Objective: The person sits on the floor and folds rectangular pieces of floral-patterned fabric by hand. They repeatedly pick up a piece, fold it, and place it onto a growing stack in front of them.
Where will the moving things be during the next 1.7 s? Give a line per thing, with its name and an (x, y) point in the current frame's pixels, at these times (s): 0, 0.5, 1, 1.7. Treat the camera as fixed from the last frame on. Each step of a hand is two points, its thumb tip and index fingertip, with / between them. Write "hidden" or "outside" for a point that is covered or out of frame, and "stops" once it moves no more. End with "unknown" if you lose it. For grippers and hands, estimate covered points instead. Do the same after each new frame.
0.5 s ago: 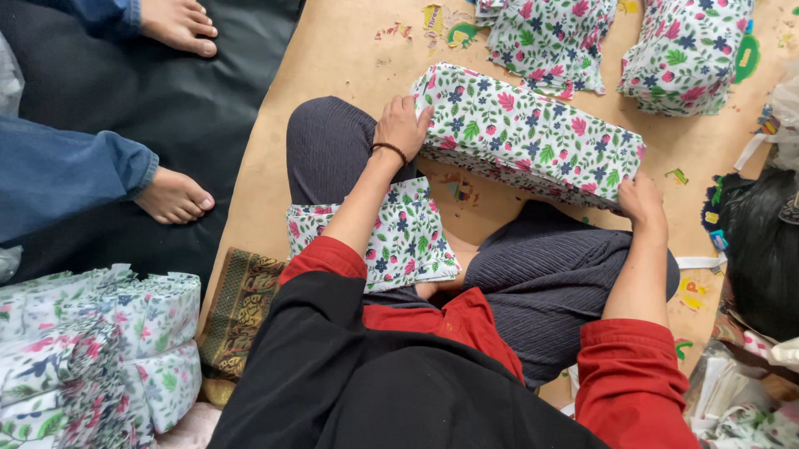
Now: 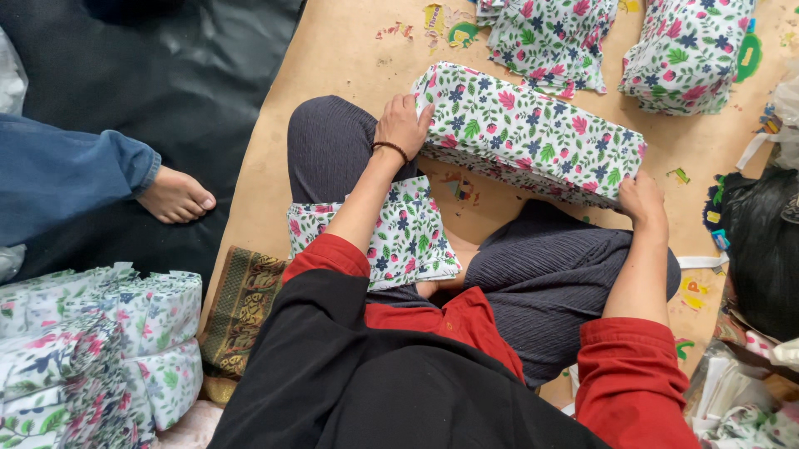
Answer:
left hand: (431, 106)/(415, 106) (431, 107)/(415, 106) (382, 171)/(389, 152) (402, 230)/(403, 210)
right hand: (629, 179)/(626, 182) (629, 181)/(624, 182) (591, 186)/(600, 174) (443, 225)/(444, 219)

